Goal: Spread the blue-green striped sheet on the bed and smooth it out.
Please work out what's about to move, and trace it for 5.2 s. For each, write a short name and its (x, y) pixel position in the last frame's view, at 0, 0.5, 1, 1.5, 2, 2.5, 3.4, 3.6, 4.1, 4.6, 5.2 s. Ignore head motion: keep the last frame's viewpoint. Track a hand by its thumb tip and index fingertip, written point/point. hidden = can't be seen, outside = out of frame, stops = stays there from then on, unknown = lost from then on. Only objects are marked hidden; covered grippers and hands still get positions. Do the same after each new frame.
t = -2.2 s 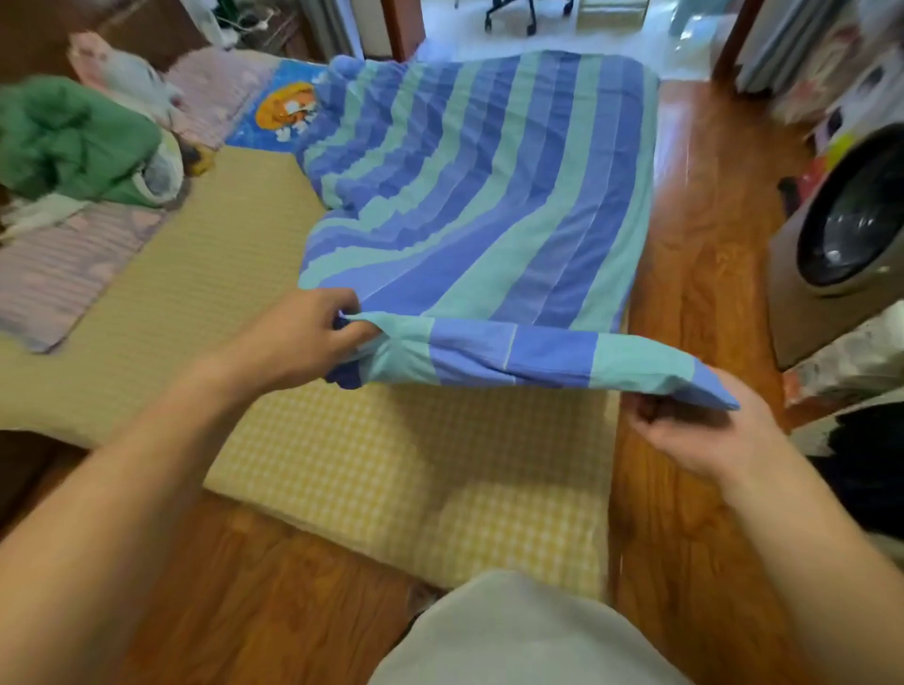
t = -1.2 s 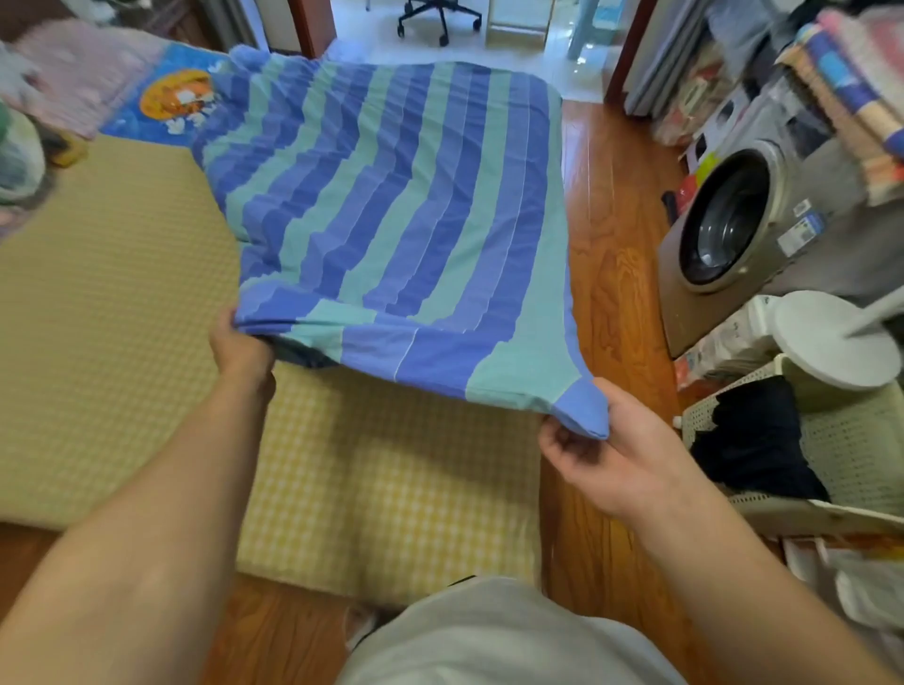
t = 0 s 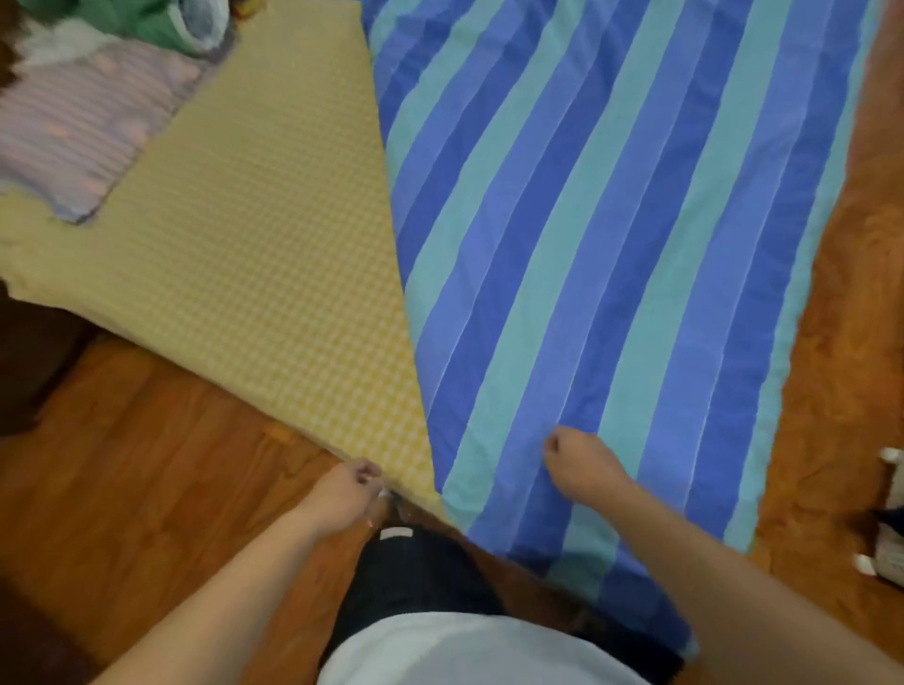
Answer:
blue-green striped sheet (duvet cover): (607, 240) (518, 236) (615, 205) (616, 159) (568, 158) (421, 232) (397, 269) (397, 269) (509, 339) (501, 310) (508, 344)
left hand: (384, 479)/(385, 480) (326, 370)/(331, 371) (388, 342)/(398, 328) (499, 297)/(498, 283) (459, 199)/(455, 183) (220, 383)/(230, 366) (123, 283)/(129, 256) (223, 356)/(245, 328) (401, 518)/(433, 460) (396, 476)/(411, 460) (376, 546)/(396, 538)
right hand: (554, 449)/(551, 458) (451, 312)/(452, 295) (530, 329)/(549, 279) (586, 233)/(607, 231) (539, 217)/(554, 242) (342, 380)/(349, 375) (274, 368)/(295, 375) (363, 430)/(380, 431) (644, 549)/(686, 570) (657, 570)/(683, 596) outside

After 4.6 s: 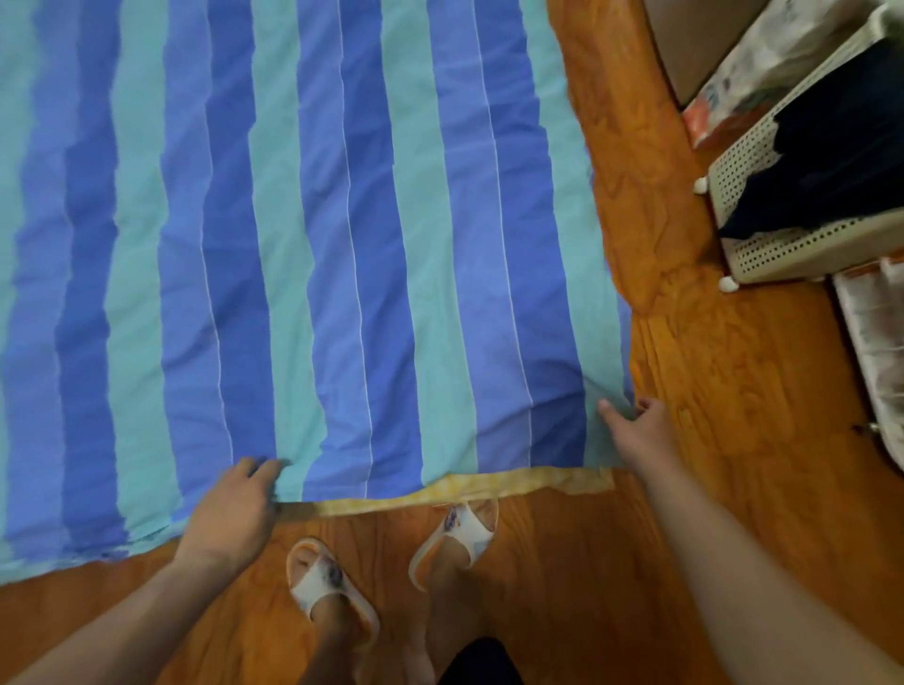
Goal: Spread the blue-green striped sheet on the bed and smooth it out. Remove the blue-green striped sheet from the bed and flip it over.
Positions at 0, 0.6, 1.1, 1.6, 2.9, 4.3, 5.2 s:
blue-green striped sheet (duvet cover): (297, 247) (319, 276) (341, 268) (341, 268) (159, 209) (132, 197) (115, 210)
left hand: (259, 509)/(273, 477) (277, 609)/(295, 581) (260, 615)/(292, 578) (44, 590)/(65, 571) (106, 366)/(94, 337) (227, 323)/(199, 333) (211, 344)/(212, 347)
right hand: (587, 397)/(623, 404) (719, 442)/(740, 464) (324, 498)/(320, 486) (286, 529)/(286, 526) (301, 295)/(305, 295) (198, 303)/(208, 296) (290, 204)/(264, 233)

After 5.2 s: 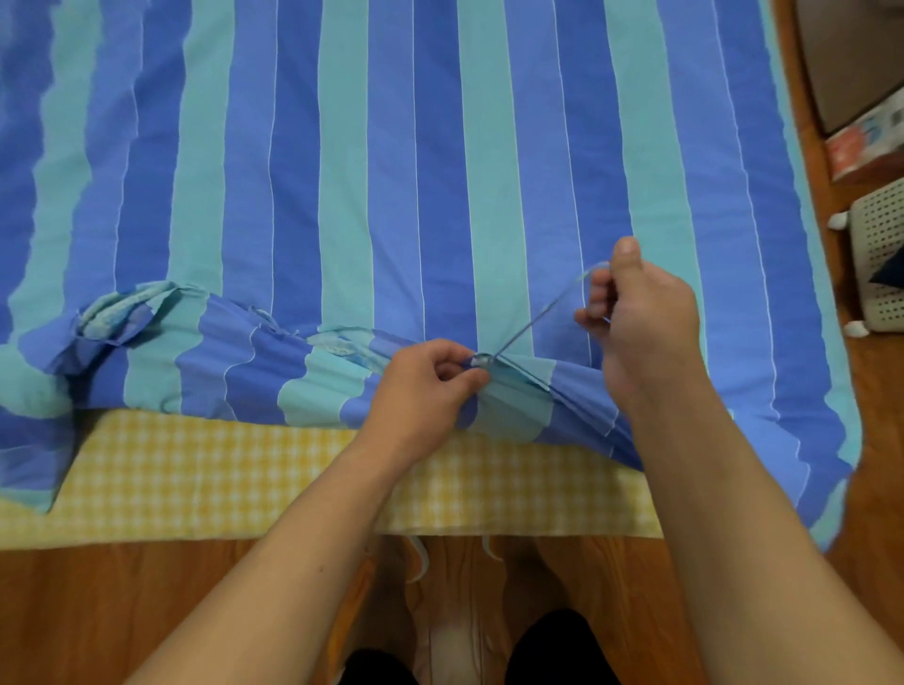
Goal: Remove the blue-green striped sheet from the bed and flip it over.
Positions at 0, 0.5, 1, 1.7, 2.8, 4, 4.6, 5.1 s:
blue-green striped sheet (duvet cover): (424, 226) (427, 230) (424, 231) (408, 249) (393, 264) (267, 280) (303, 283) (294, 297)
left hand: (482, 371)/(479, 373) (478, 363)/(478, 353) (462, 382)/(456, 394) (399, 359)/(402, 373) (403, 542)/(438, 504) (214, 439)/(202, 466) (198, 465)/(210, 480) (215, 512)/(211, 517)
right hand: (621, 242)/(594, 270) (512, 360)/(509, 379) (513, 372)/(515, 397) (495, 410)/(505, 432) (502, 343)/(497, 330) (309, 290)/(313, 279) (232, 423)/(249, 426) (293, 503)/(294, 518)

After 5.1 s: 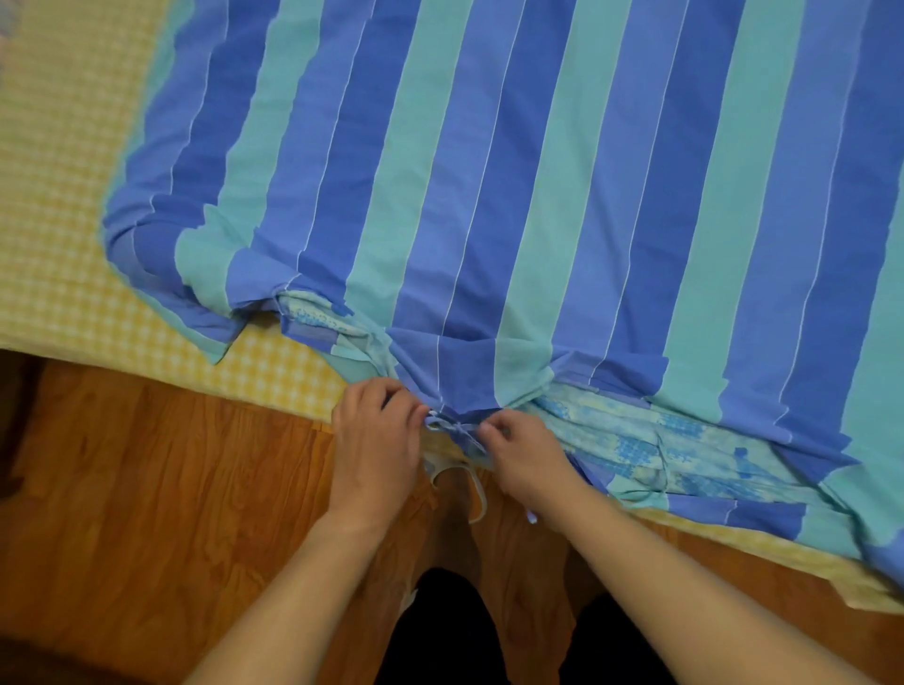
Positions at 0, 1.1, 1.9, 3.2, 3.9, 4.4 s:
blue-green striped sheet (duvet cover): (523, 226) (646, 64) (720, 26) (435, 153) (303, 224) (566, 224)
light blue heart-patterned quilt: (657, 449) (657, 449) (657, 449) (606, 411) (512, 468) (512, 468)
left hand: (418, 410)/(414, 414) (409, 477)/(418, 454) (395, 504)/(422, 419) (157, 392)/(165, 402) outside (174, 468)/(221, 418)
right hand: (481, 424)/(480, 439) (450, 441)/(459, 486) (672, 381)/(642, 394) (351, 431)/(381, 412) (215, 494)/(206, 498) (379, 530)/(388, 518)

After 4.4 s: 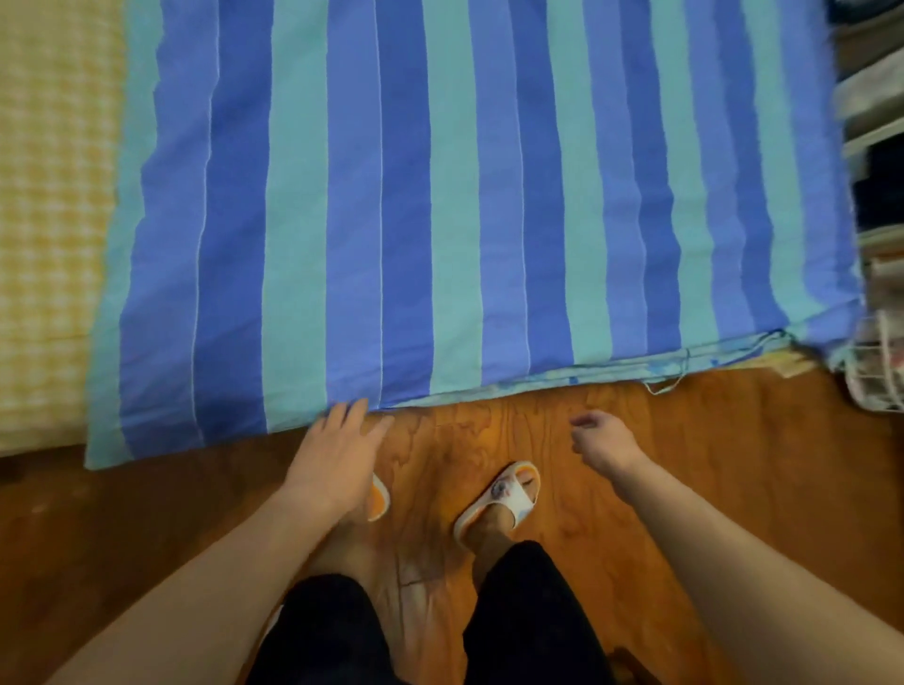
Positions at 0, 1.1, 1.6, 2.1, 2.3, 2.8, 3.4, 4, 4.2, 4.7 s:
blue-green striped sheet (duvet cover): (473, 198) (473, 198) (720, 237) (766, 248) (776, 254) (758, 258) (755, 235) (737, 235) (747, 242) (746, 242)
light blue heart-patterned quilt: (593, 376) (593, 376) (593, 376) (593, 376) (593, 376) (593, 376) (593, 376) (593, 376) (593, 376) (574, 365)
left hand: (366, 469)/(389, 406) (742, 425)/(740, 417) (807, 372)/(798, 359) (778, 375)/(758, 364) (765, 365)/(773, 360) (743, 365)/(736, 359) (728, 313)/(727, 286) (753, 339)/(753, 327) (785, 337)/(773, 337) (759, 334)/(748, 326)
right hand: (573, 435)/(567, 427) (856, 428)/(858, 424) (859, 354)/(860, 353) (900, 375)/(898, 373) (853, 362)/(856, 357) (795, 384)/(787, 370) (831, 330)/(828, 322) (792, 337)/(784, 329) (787, 331)/(778, 323) (790, 337)/(786, 313)

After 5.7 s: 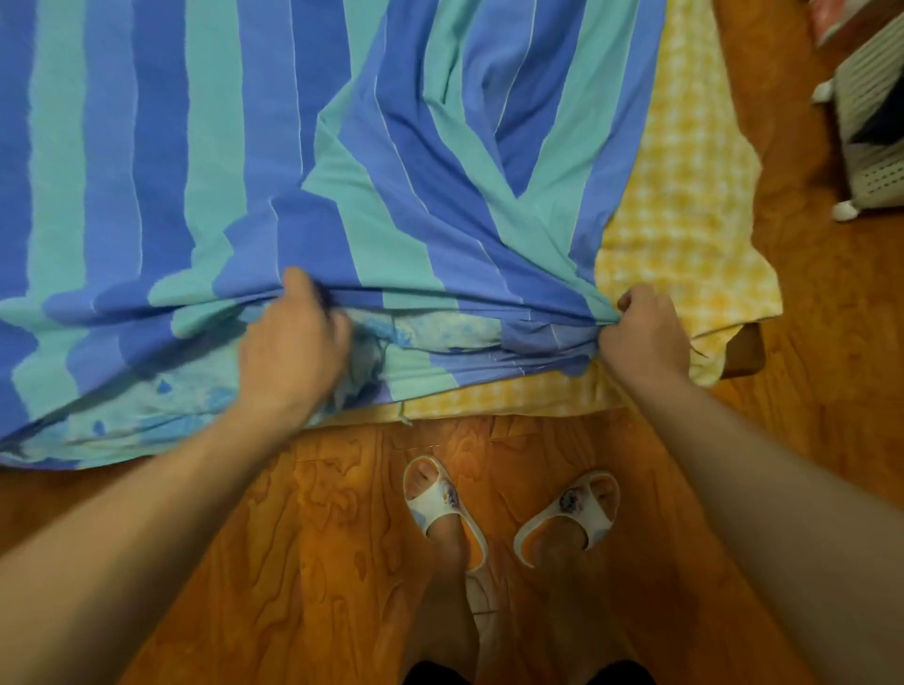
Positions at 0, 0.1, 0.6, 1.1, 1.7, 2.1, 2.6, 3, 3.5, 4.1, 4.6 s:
blue-green striped sheet (duvet cover): (311, 184) (318, 185) (361, 183) (390, 161) (399, 161) (287, 54) outside hidden hidden outside outside
light blue heart-patterned quilt: (212, 381) (252, 387) (271, 393) (258, 403) (294, 411) (295, 409) (266, 380) (291, 163) (247, 193) (281, 230) (324, 238)
yellow checked bed sheet: (685, 226) (685, 226) (683, 231) (705, 240) (692, 223) stops
left hand: (331, 312)/(310, 309) (414, 344)/(396, 354) (461, 303)/(468, 312) (462, 304)/(454, 308) (533, 336)/(520, 328) (555, 343)/(544, 325) (425, 270)/(427, 257) outside outside outside outside/(71, 173)
right hand: (618, 331)/(623, 310) (601, 327)/(607, 306) (728, 309)/(730, 305) (854, 274)/(840, 279) (628, 319)/(633, 287) (601, 337)/(643, 314) (622, 287)/(639, 261) (292, 21)/(314, 19) outside (317, 268)/(343, 133) (269, 140)/(280, 83)

